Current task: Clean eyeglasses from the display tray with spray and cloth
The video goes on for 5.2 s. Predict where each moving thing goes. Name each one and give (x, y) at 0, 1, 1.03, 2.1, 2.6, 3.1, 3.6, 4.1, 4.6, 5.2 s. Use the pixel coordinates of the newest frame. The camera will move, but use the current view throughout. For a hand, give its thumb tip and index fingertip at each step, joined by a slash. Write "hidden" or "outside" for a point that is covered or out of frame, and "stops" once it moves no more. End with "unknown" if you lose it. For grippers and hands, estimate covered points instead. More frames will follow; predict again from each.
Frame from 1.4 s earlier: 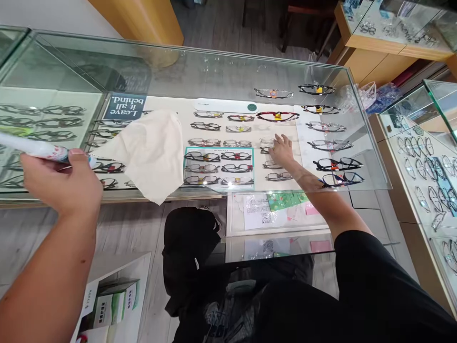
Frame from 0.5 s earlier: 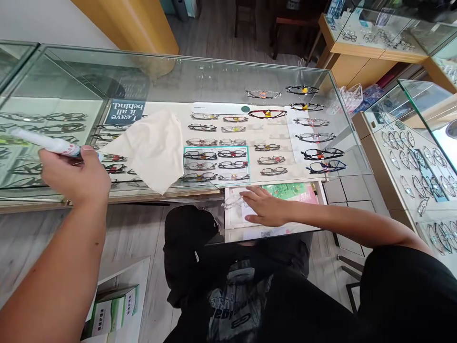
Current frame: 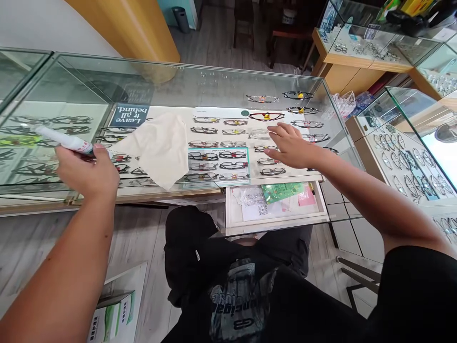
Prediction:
black eyeglasses with yellow tag: (266, 149) (266, 149) (266, 149) (242, 184) (253, 161) (274, 140) stops
thin dark eyeglasses with red tag: (269, 161) (269, 161) (269, 161) (269, 161) (269, 161) (269, 161) (269, 161) (268, 161) (260, 174) (271, 161)
right hand: (263, 151)/(264, 139) (245, 190)/(246, 178) (248, 183)/(251, 172) (243, 198)/(243, 186) (258, 181)/(254, 164) (268, 153)/(273, 144) (256, 195)/(258, 182) (265, 171)/(269, 161) (259, 189)/(259, 177) (270, 181)/(269, 165)

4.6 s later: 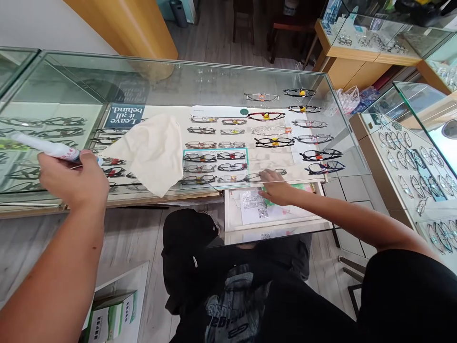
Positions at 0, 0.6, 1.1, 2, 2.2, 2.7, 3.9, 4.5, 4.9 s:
thin dark eyeglasses with red tag: (260, 177) (270, 166) (273, 160) stops
dark oval eyeglasses: (276, 172) (276, 172) (276, 172) (276, 172) (273, 173) (268, 187) (276, 174) stops
white drawer with papers: (275, 212) (275, 212) (275, 212) (275, 212) (275, 212) (275, 212) (275, 212) (275, 203) (270, 197)
glass display case door: (291, 219) (291, 219) (291, 219) (291, 219) (291, 219) (291, 219) (291, 219) (283, 207) (275, 187)
right hand: (258, 193)/(259, 180) (270, 187)/(269, 169) (268, 182)/(273, 166) (271, 201)/(277, 187) (267, 190)/(272, 175) (264, 201)/(265, 192) (277, 233)/(277, 193) (313, 215)/(331, 191) (316, 190)/(341, 168)

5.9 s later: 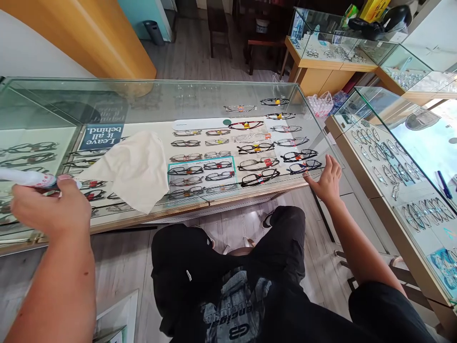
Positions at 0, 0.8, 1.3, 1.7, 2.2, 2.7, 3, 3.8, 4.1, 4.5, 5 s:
white spray bottle: (32, 179) (24, 181) (26, 180) (25, 185) (25, 193) stops
black round eyeglasses: (275, 101) (275, 101) (275, 101) (265, 107) (238, 121) (221, 211) (219, 219) (246, 224) (245, 218) (250, 219) (258, 210)
left hand: (75, 185)/(47, 189) (76, 191)/(34, 186) (71, 190)/(30, 181) unknown
right hand: (307, 175)/(325, 156) (274, 76)/(275, 98) (271, 83)/(276, 104) unknown

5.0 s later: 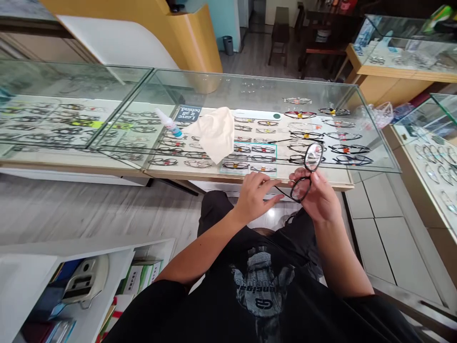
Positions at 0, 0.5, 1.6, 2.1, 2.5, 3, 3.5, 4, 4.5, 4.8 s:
white spray bottle: (170, 125) (168, 121) hidden (182, 130) (182, 130) (182, 130) (181, 126) (184, 131) stops
black round eyeglasses: (307, 172) (318, 177) (316, 179) (317, 179) (320, 180) (319, 179) (317, 160) stops
left hand: (284, 196)/(281, 184) (176, 111)/(160, 108) unknown
right hand: (313, 174)/(309, 172) (320, 180)/(317, 178) (317, 182)/(316, 180) (317, 181)/(317, 177) (321, 183)/(318, 179) (320, 183)/(319, 177) (317, 163)/(318, 162) (320, 166)/(321, 164) stops

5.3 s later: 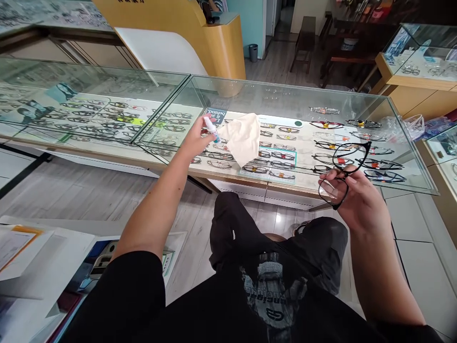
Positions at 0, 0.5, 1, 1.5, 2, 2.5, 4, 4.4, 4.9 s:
white spray bottle: (211, 129) (234, 133) (285, 172) (292, 176) (292, 177) (296, 176) (316, 178) (321, 190) (322, 193)
black round eyeglasses: (342, 174) (340, 170) (328, 188) (314, 192) (315, 193) (315, 193) (335, 194) (345, 181) (357, 179)
left hand: (217, 136)/(213, 119) (249, 137)/(243, 135) (283, 150)/(286, 180) (305, 171)/(290, 186) (304, 172)/(291, 187) (309, 170)/(290, 184) (325, 177)/(313, 184) (330, 193)/(312, 198) (334, 193)/(313, 201)
right hand: (344, 177)/(343, 174) (343, 172)/(344, 171) (329, 189)/(332, 195) (316, 192)/(319, 198) (318, 194)/(319, 198) (318, 194)/(318, 197) (338, 187)/(331, 194) (348, 176)/(342, 184) (359, 175)/(349, 185)

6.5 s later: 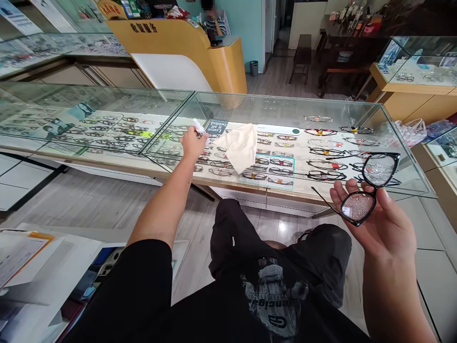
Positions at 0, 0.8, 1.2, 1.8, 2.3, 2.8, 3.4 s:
white spray bottle: (200, 130) hidden hidden (212, 133) stops
cream cleaning cloth: (240, 146) (242, 146) (243, 146) (259, 167) (285, 173) (283, 178) (278, 181)
black round eyeglasses: (370, 189) (380, 199) (388, 206) (310, 186) (296, 191) (293, 193) (288, 190)
left hand: (208, 135)/(201, 131) (238, 132)/(234, 126) (237, 140)/(230, 138) (259, 152)/(251, 156) (291, 177)/(286, 181) (294, 181)/(288, 176) (289, 179)/(283, 180)
right hand: (377, 187)/(369, 194) (389, 200)/(379, 204) (394, 207)/(385, 210) (313, 184)/(314, 191) (295, 188)/(298, 197) (291, 187)/(291, 197) (286, 189)/(288, 196)

